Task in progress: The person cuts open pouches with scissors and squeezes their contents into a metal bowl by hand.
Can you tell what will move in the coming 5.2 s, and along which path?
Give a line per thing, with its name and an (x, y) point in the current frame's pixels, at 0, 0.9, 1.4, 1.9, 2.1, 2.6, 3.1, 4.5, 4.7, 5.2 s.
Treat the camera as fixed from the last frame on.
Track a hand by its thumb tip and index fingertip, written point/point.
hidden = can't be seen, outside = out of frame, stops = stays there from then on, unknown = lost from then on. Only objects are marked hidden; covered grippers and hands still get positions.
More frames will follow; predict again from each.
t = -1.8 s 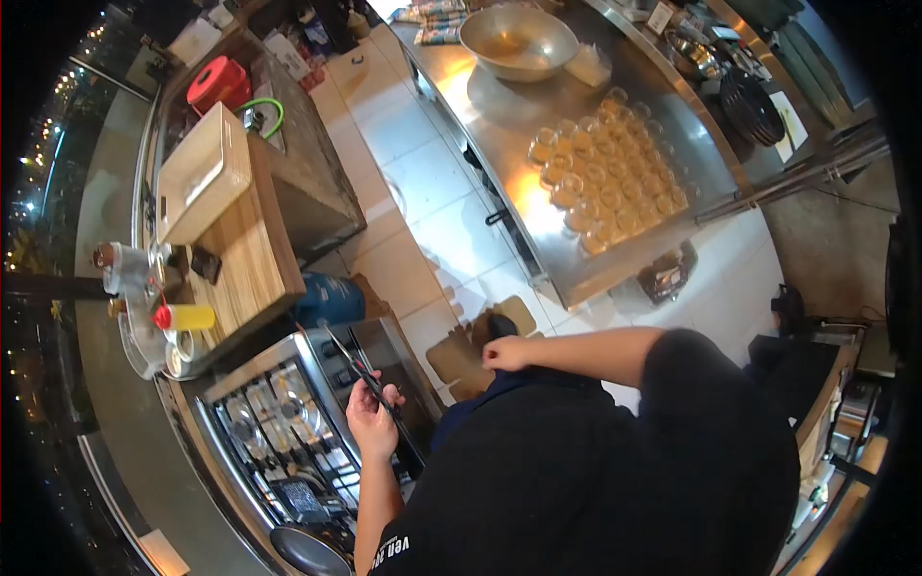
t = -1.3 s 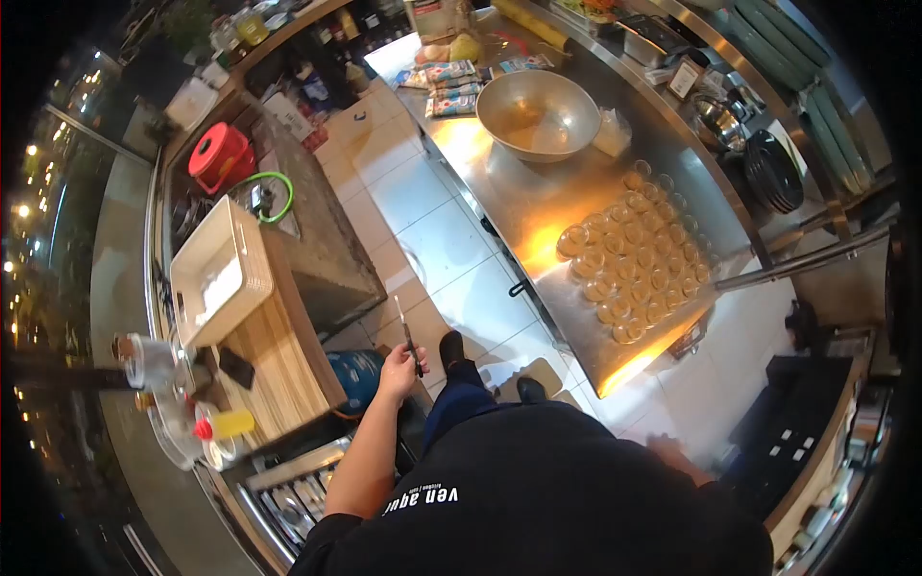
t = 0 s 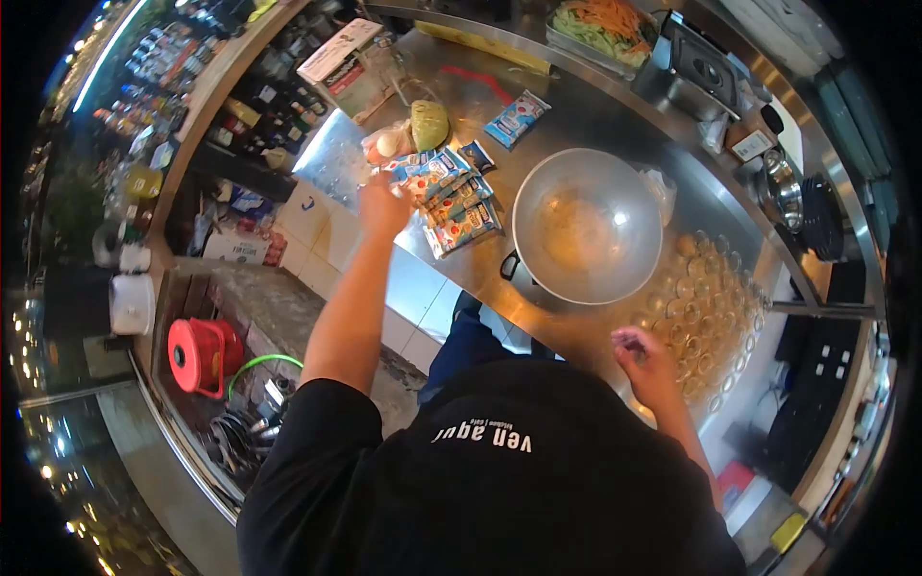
black-handled scissors: (510, 264) (510, 264) (510, 264) (516, 275) (518, 279) (469, 277) (470, 269) (547, 243) (516, 240) (471, 257)
dark blue and white Angel pouch: (429, 174) (485, 199) (596, 229) (636, 270) (629, 275) (612, 272) (597, 268) (594, 268) (606, 263) (615, 247)
left hand: (403, 192)/(387, 179) (471, 163)/(465, 159) (624, 197)/(612, 191) (528, 271)/(522, 261) (520, 271)/(506, 258) (464, 298)/(458, 279) (474, 286)/(489, 253) (532, 260)/(537, 244) (503, 255)/(507, 242) (471, 275)/(463, 260)
right hand: (617, 351)/(617, 336) (484, 162)/(495, 153) (611, 235)/(616, 208) (643, 275)/(645, 260) (637, 276)/(639, 262) (624, 273)/(621, 256) (610, 270)/(606, 256) (604, 268)/(607, 261) (610, 262)/(623, 258) (611, 239)/(622, 233)

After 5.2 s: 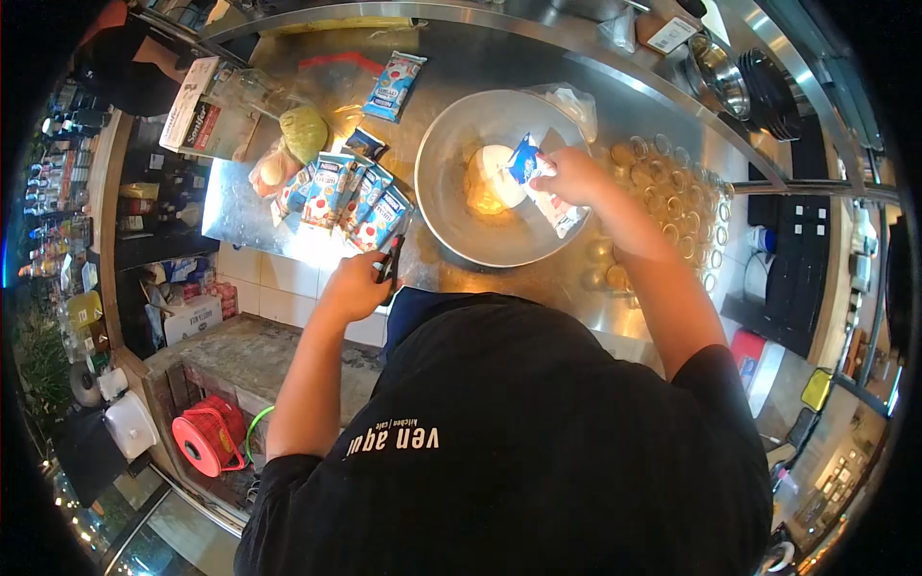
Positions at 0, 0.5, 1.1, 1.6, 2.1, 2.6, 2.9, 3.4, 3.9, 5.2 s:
black-handled scissors: (392, 261) (424, 250) (413, 242) stops
dark blue and white Angel pouch: (545, 184) (541, 194) (532, 194) (527, 175) (525, 185) (525, 199) (522, 211) (513, 214) (517, 214) (404, 122)
left hand: (397, 282)/(385, 268) (419, 265)/(414, 244) (530, 216)/(533, 225) (524, 202)/(532, 211) (517, 194)/(524, 208) (516, 202)/(520, 209) (515, 185)/(524, 196) (510, 182)/(520, 194) (517, 178)/(520, 196) (387, 128)/(392, 136)
right hand: (534, 186)/(546, 172) (532, 195)/(549, 191) (528, 184)/(536, 195) (539, 200)/(541, 215) (535, 187)/(529, 200) (533, 193)/(528, 201) (531, 192)/(525, 201) (529, 187)/(529, 199) (538, 170)/(541, 183) (535, 235)/(539, 239)

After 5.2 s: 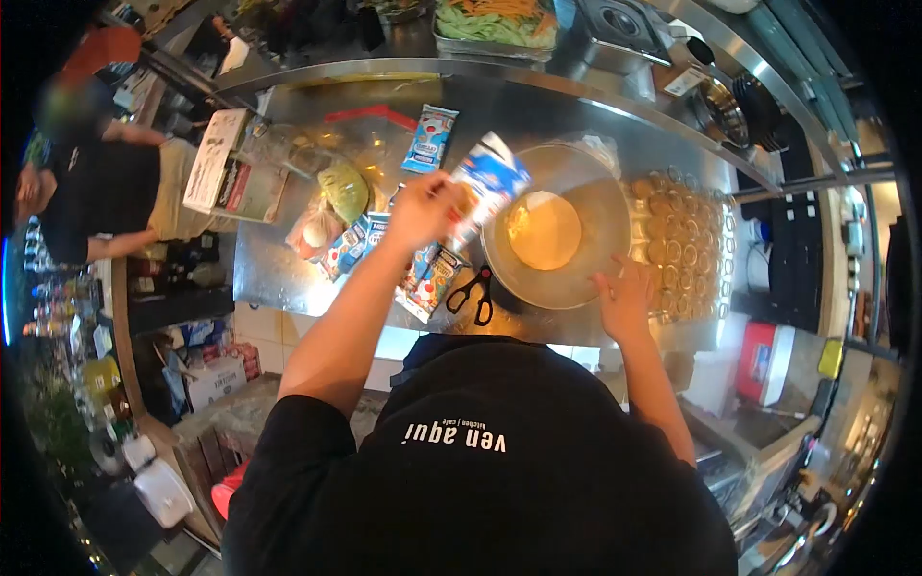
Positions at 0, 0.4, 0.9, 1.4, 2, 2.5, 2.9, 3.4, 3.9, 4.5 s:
black-handled scissors: (475, 289) (475, 289) (475, 289) (475, 289) (475, 289) (475, 289) (475, 289) (489, 302) (460, 359) (529, 294)
dark blue and white Angel pouch: (483, 187) (466, 177) stops
light blue Nestle cream pouch: (429, 140) (429, 140) (430, 125) (549, 257) (598, 277) (610, 284) (602, 262) (604, 261) (617, 256) (593, 268)
left hand: (459, 191)/(461, 198) (455, 167)/(445, 162) (432, 135)/(422, 133) (488, 230)/(497, 246) (601, 249)/(589, 248) (615, 255)/(606, 247) (602, 247)/(593, 241) (491, 309)/(477, 291) (471, 374)/(466, 355) (533, 315)/(524, 296)
right hand: (597, 279)/(597, 281) (582, 306)/(592, 291) (566, 297)/(574, 270) (558, 297)/(558, 260) (616, 241)/(602, 243) (624, 246)/(616, 254) (609, 260)/(597, 243) (609, 275)/(599, 258) (621, 266)/(611, 253) (601, 304)/(593, 271)

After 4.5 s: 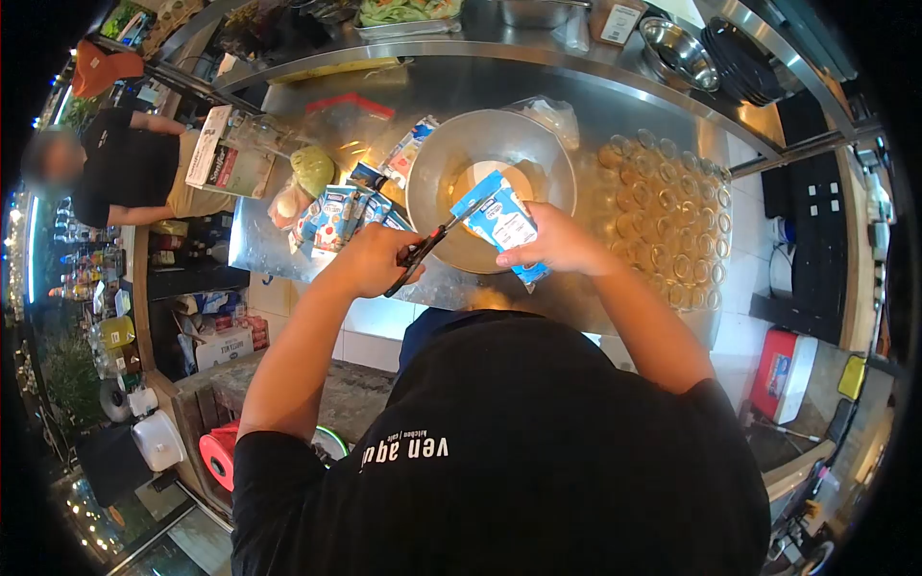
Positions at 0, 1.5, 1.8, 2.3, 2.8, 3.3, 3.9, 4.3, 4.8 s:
black-handled scissors: (425, 248) (399, 256) stops
light blue Nestle cream pouch: (503, 225) (481, 229) (491, 235) (504, 230) (483, 193) (490, 199) (496, 201) (495, 198) (498, 207)
left hand: (424, 268)/(419, 250) (438, 214)/(436, 205) (456, 186)/(457, 182) (392, 141)/(397, 133) (476, 226)/(470, 243) (487, 226)/(482, 241) (495, 220)/(500, 228) (488, 202)/(499, 217) (491, 201)/(503, 211)
right hand: (500, 260)/(502, 227) (488, 262)/(490, 230) (494, 268)/(495, 248) (504, 229)/(503, 221) (489, 219)/(488, 224) (502, 225)/(499, 236) (499, 217)/(498, 229) (505, 204)/(503, 218) (506, 200)/(497, 210)

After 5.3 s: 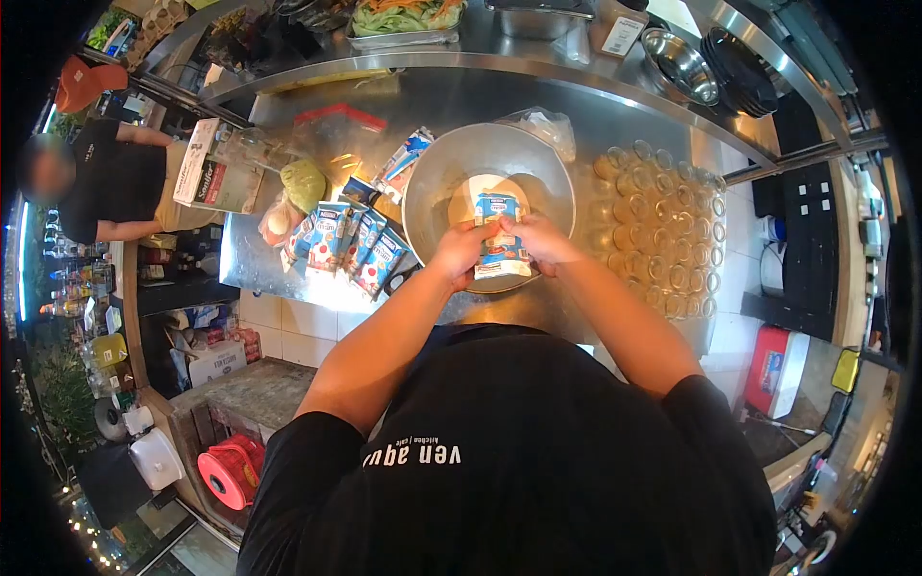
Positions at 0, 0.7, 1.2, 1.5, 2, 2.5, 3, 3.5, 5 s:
light blue Nestle cream pouch: (498, 233) (497, 231) (496, 238) (498, 241) (494, 234) (505, 211) (489, 210) (500, 211) (428, 195)
left hand: (496, 221)/(505, 227) (494, 204)/(499, 213) (489, 201)/(478, 220) (496, 207)/(481, 220) (491, 197)/(483, 212) (489, 196)/(497, 217) (500, 235)/(495, 246) (492, 220)/(494, 234) (417, 178)/(414, 177)
right hand: (501, 218)/(496, 227) (507, 204)/(496, 219) (501, 208)/(497, 217) (506, 202)/(501, 215) (506, 205)/(509, 218) (522, 189)/(516, 204) (509, 220)/(505, 237) (514, 208)/(503, 221) (490, 266)/(495, 275)

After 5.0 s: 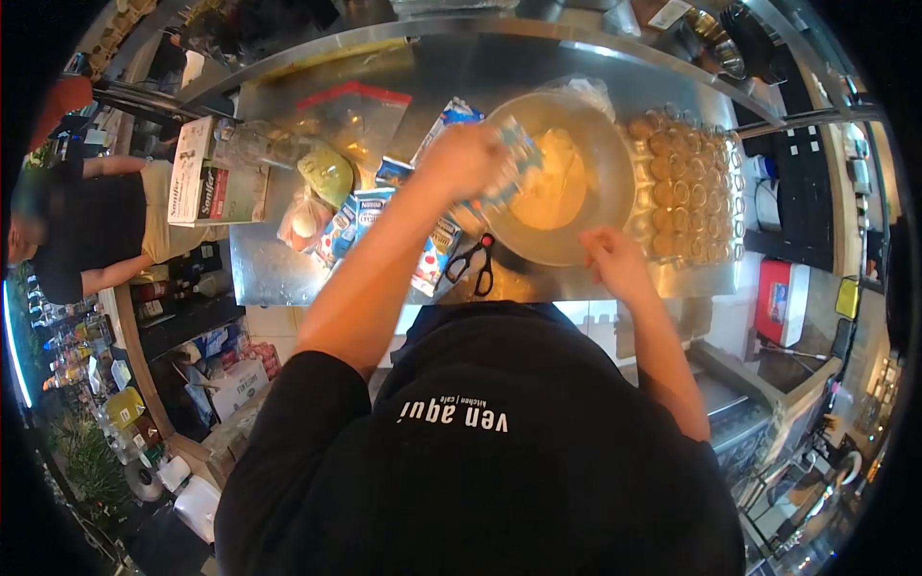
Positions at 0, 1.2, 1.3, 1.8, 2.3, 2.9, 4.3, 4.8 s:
black-handled scissors: (474, 262) (474, 262) (474, 262) (474, 262) (474, 262) (474, 262) (466, 332) (530, 258)
light blue Nestle cream pouch: (501, 170) (423, 131) stops
light blue Nestle cream pouch: (370, 213) (465, 238) (492, 227) (572, 211) (618, 164) (605, 169) (582, 212) (574, 222)
left hand: (496, 153)/(485, 152) (467, 208)/(472, 192) (509, 197)/(510, 181) (616, 185)/(611, 189) (658, 153)/(638, 143) (634, 162)/(617, 157) (483, 347)/(477, 324) (530, 289)/(529, 259)
right hand: (582, 238)/(581, 245) (504, 189)/(487, 191) (539, 183)/(519, 185) (625, 184)/(617, 182) (681, 140)/(670, 133) (659, 145)/(643, 143) (610, 239)/(596, 223) (610, 262)/(597, 241)

